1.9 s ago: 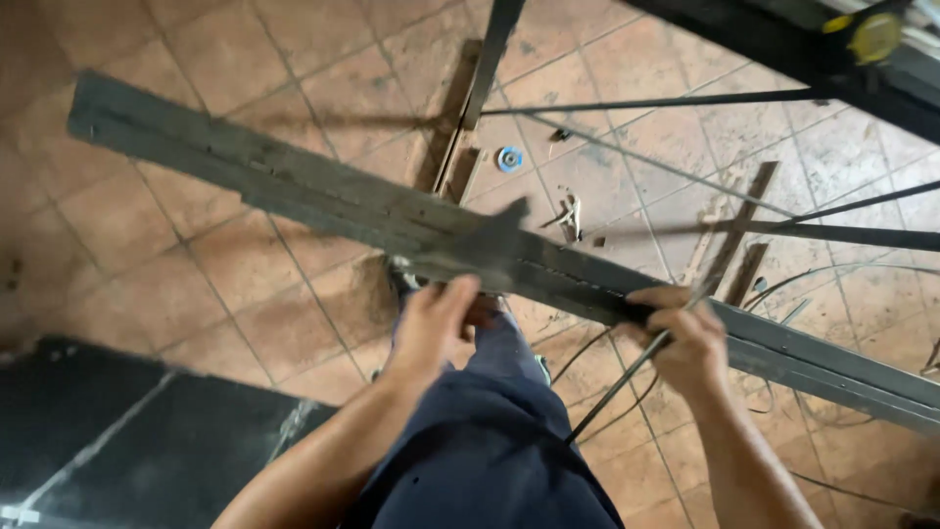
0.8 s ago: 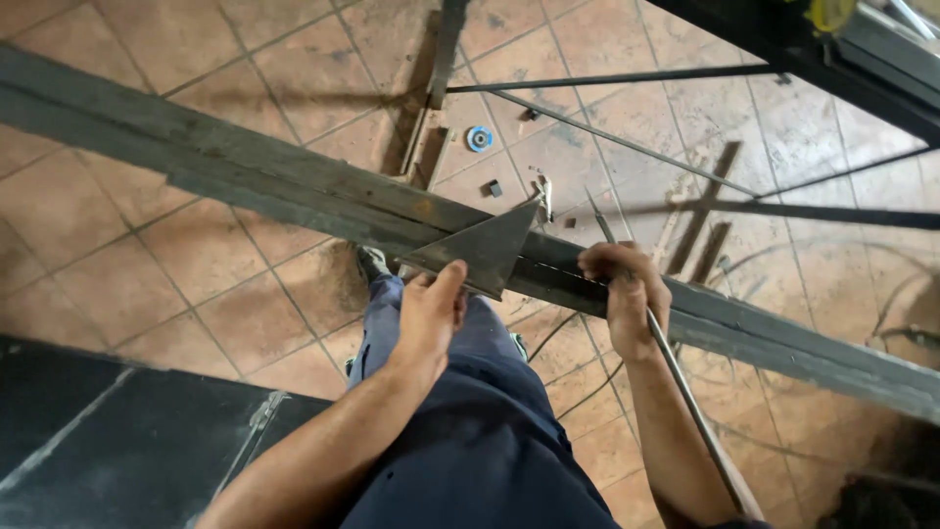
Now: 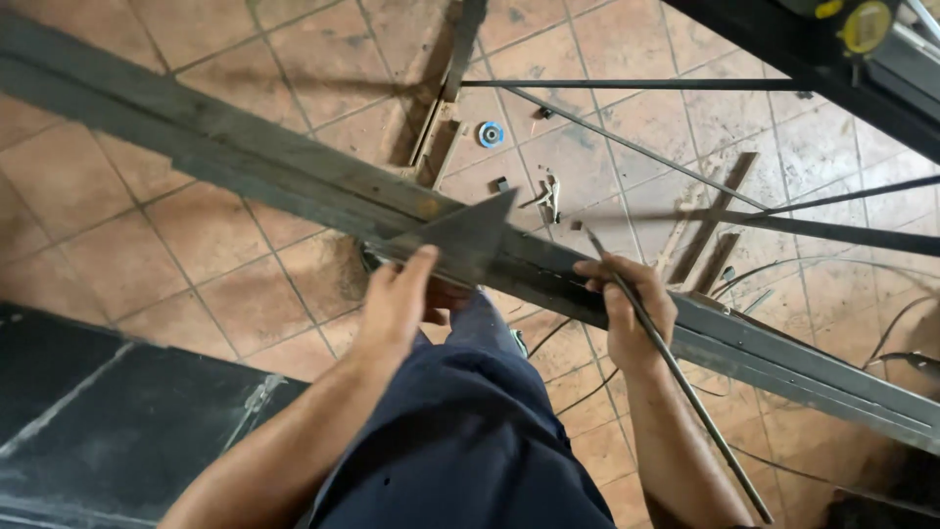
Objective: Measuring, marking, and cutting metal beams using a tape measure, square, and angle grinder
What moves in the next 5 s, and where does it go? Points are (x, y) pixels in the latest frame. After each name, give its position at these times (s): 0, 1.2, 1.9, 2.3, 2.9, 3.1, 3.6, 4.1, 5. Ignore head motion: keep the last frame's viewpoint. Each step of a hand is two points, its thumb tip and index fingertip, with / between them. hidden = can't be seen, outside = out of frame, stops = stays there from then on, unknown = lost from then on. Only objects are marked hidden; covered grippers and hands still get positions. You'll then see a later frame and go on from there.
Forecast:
triangular metal square: (463, 240) (516, 269) (502, 260) (498, 254) (496, 253) (489, 251) (481, 248) stops
long pointed metal scribing rod: (676, 370) (687, 383) (658, 353) (639, 330) (600, 321) (540, 323) (518, 311) stops
left hand: (446, 252)/(453, 280) (482, 284)/(487, 312) (473, 272)/(483, 295) (467, 277)/(479, 292) (380, 241)/(389, 283) (383, 243)/(387, 285) (389, 251)/(390, 285) stops
right hand: (605, 284)/(600, 259) (622, 286)/(609, 264) (612, 287)/(601, 266) (608, 289)/(607, 273) (563, 298)/(554, 292) (493, 302)/(504, 283) (482, 291)/(490, 286) stops

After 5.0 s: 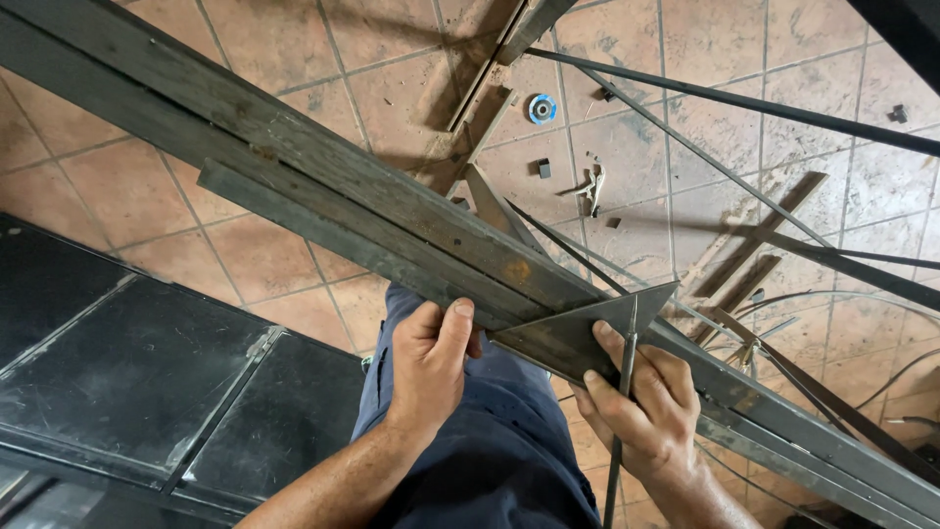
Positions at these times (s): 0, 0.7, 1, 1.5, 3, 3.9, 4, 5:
triangular metal square: (583, 332) (592, 338) (582, 352) (580, 361) (588, 363) (628, 324) (608, 246) outside
long pointed metal scribing rod: (620, 419) (716, 443) (795, 382) (763, 275) (771, 248) (914, 126) (865, 138) outside
left hand: (466, 305)/(453, 349) (569, 341)/(570, 362) (573, 342)/(577, 380) (568, 338)/(578, 381) (559, 346)/(576, 397) (556, 334)/(568, 389) (543, 235)/(539, 267) outside
right hand: (578, 379)/(594, 385) (659, 422)/(625, 353) (607, 365)/(560, 327) (553, 316)/(539, 328) (569, 318)/(544, 324) (843, 282)/(811, 279) (840, 259)/(791, 254) outside

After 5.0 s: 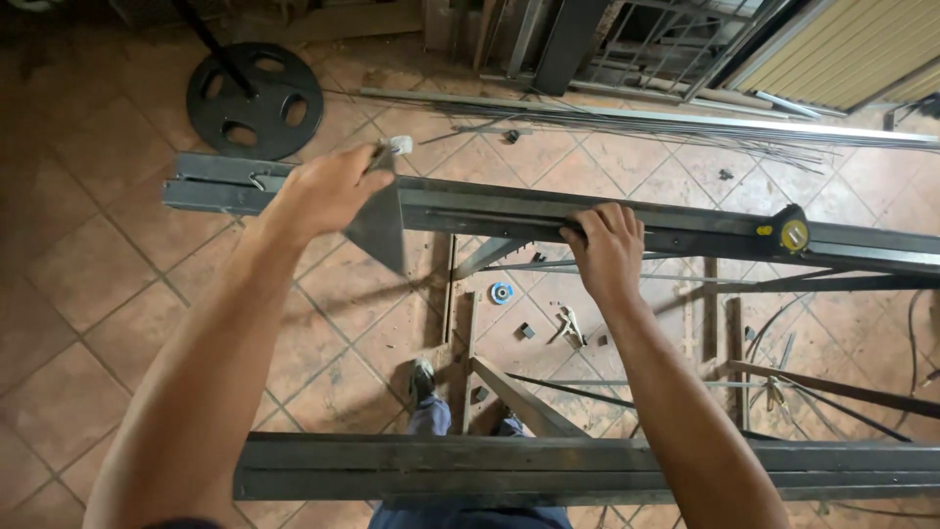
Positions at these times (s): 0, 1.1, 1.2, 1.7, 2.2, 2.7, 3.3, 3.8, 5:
triangular metal square: (380, 220) (371, 195) stops
left hand: (396, 173)/(379, 158) (543, 289)/(544, 265) (577, 336)/(575, 313) outside outside outside outside outside outside
right hand: (562, 233)/(576, 223) (665, 406)/(682, 384) (686, 460)/(697, 443) outside outside outside outside outside outside

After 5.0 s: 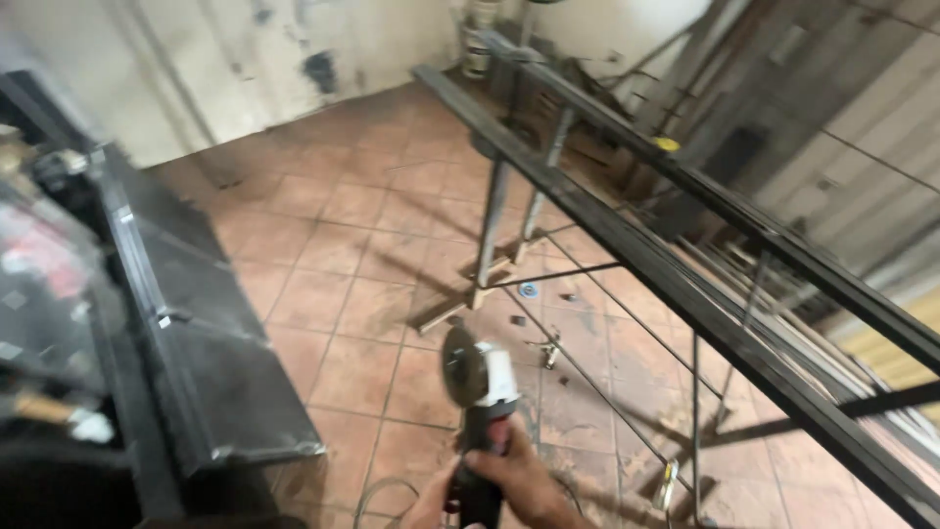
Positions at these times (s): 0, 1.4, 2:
angle grinder: (483, 411) (562, 187) (539, 204)
left hand: (489, 518)/(473, 455) (456, 160)/(459, 164) (457, 123)/(470, 110)
right hand: (468, 459)/(467, 437) (562, 175)/(570, 187) (531, 195)/(540, 208)

